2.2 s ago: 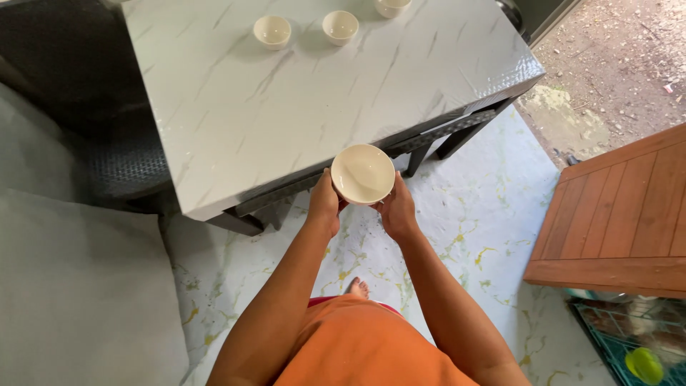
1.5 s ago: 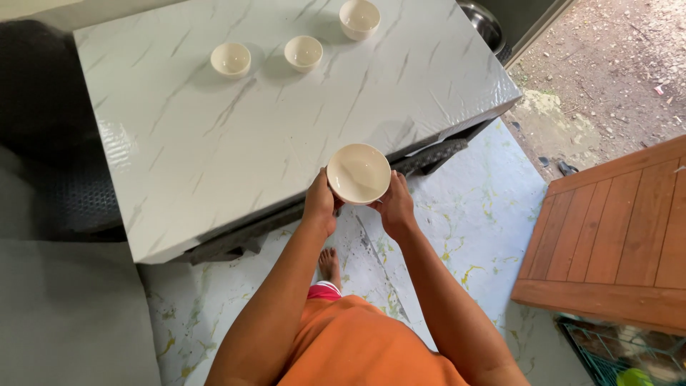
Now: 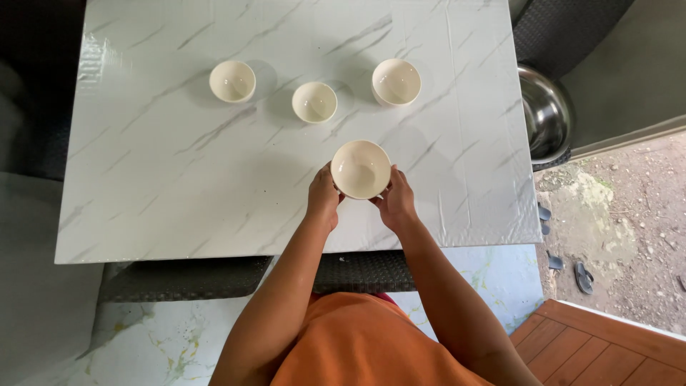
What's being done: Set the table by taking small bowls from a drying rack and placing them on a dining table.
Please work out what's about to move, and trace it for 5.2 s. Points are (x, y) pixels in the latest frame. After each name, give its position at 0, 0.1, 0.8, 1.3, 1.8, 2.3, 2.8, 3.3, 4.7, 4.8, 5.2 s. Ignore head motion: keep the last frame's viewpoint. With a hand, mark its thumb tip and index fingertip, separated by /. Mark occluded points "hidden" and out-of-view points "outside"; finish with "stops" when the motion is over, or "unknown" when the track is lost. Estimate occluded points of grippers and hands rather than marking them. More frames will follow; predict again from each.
medium cream bowl: (360, 169) (362, 167) (364, 138) (367, 133) stops
small cream bowl: (314, 103) (314, 103) (314, 103) (314, 103) (314, 103) (314, 106) (284, 113) (260, 127) (267, 144) stops
left hand: (325, 169)/(340, 161) (327, 165)/(342, 158) (334, 138)/(345, 134) (338, 133)/(347, 130) (303, 131)/(298, 119) (300, 120)/(295, 103) (275, 122)/(266, 110) (253, 144)/(241, 128) (312, 177)/(303, 161) (323, 174)/(314, 156) (349, 155)/(337, 135)
right hand: (395, 167)/(380, 167) (396, 163)/(382, 163) (392, 130)/(384, 133) (394, 124)/(386, 128) (338, 111)/(350, 99) (311, 128)/(334, 92) (286, 136)/(299, 101) (264, 153)/(276, 119) (335, 181)/(366, 156) (345, 178)/(376, 157) (377, 162)/(398, 148)

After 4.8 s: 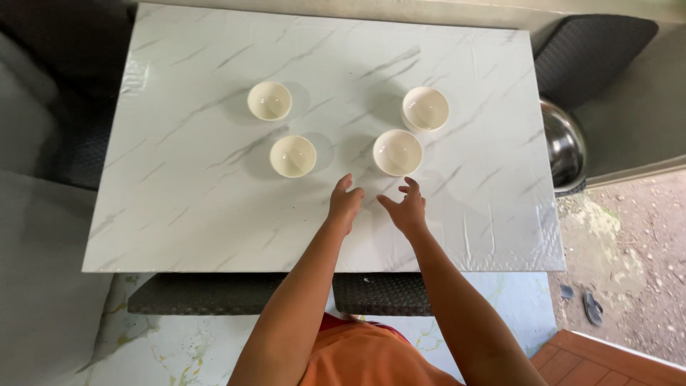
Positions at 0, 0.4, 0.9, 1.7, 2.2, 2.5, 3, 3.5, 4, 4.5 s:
medium cream bowl: (398, 153) (398, 153) (406, 159) (412, 168) (412, 168) (412, 168) (412, 168) (412, 168) (412, 168) hidden
left hand: (359, 195)/(348, 177) (383, 178)/(370, 157) (396, 176)/(383, 155) (402, 208)/(391, 197) (423, 234)/(413, 220) (404, 257)/(394, 241) (302, 318)/(292, 300) outside outside outside
right hand: (379, 200)/(408, 180) (411, 186)/(430, 172) (421, 188)/(431, 167) (430, 214)/(434, 210) (439, 236)/(437, 230) (430, 251)/(425, 244) (333, 292)/(330, 281) (206, 365)/(209, 364) outside outside/(79, 372)

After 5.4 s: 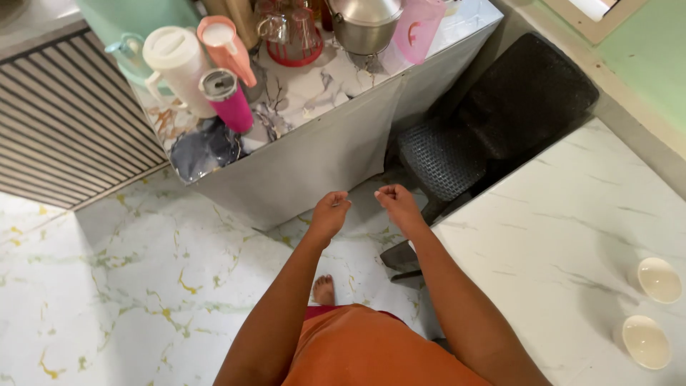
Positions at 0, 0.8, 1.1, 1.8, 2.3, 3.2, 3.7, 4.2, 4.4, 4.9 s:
left hand: (348, 202)/(346, 194) (369, 130)/(367, 125) (400, 103)/(397, 100) (479, 33)/(478, 28) (505, 29)/(503, 26) outside outside outside outside outside
right hand: (376, 192)/(379, 193) (395, 137)/(396, 141) (427, 107)/(426, 112) (477, 50)/(473, 56) (504, 23)/(499, 29) outside outside outside outside outside

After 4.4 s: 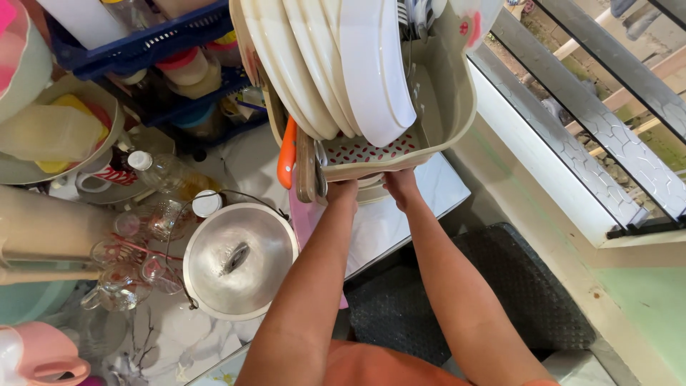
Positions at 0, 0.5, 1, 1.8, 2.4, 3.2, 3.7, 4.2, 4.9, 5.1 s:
large white bowl: (369, 179) (370, 180) (373, 179) (369, 178) (368, 180) (365, 180) (380, 191) (416, 230) (416, 294) (393, 310)
left hand: (354, 168)/(334, 163) (356, 171)/(337, 165) (358, 170)/(344, 165) (351, 172)/(332, 168) (357, 186)/(318, 174) (361, 207)/(317, 186) (342, 209)/(328, 207) (355, 239)/(364, 231) (349, 305)/(368, 296) (319, 314)/(341, 307)
right hand: (383, 162)/(382, 162) (376, 157)/(376, 148) (378, 157)/(375, 152) (380, 157)/(383, 147) (391, 165)/(396, 152) (394, 189)/(411, 154) (415, 223)/(424, 181) (459, 274)/(458, 231) (463, 358)/(442, 326) outside/(411, 348)

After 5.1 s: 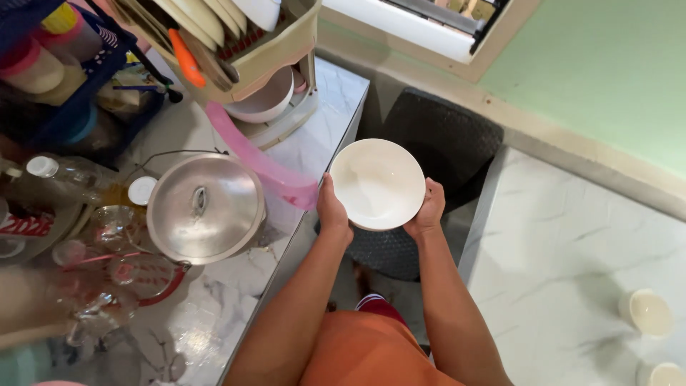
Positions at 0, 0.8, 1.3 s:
large white bowl: (376, 184) (346, 266) (373, 378)
left hand: (325, 176)/(338, 173) (292, 249)/(313, 243) (313, 361)/(334, 347)
right hand: (430, 179)/(402, 170) (402, 269)/(379, 254) outside/(406, 365)

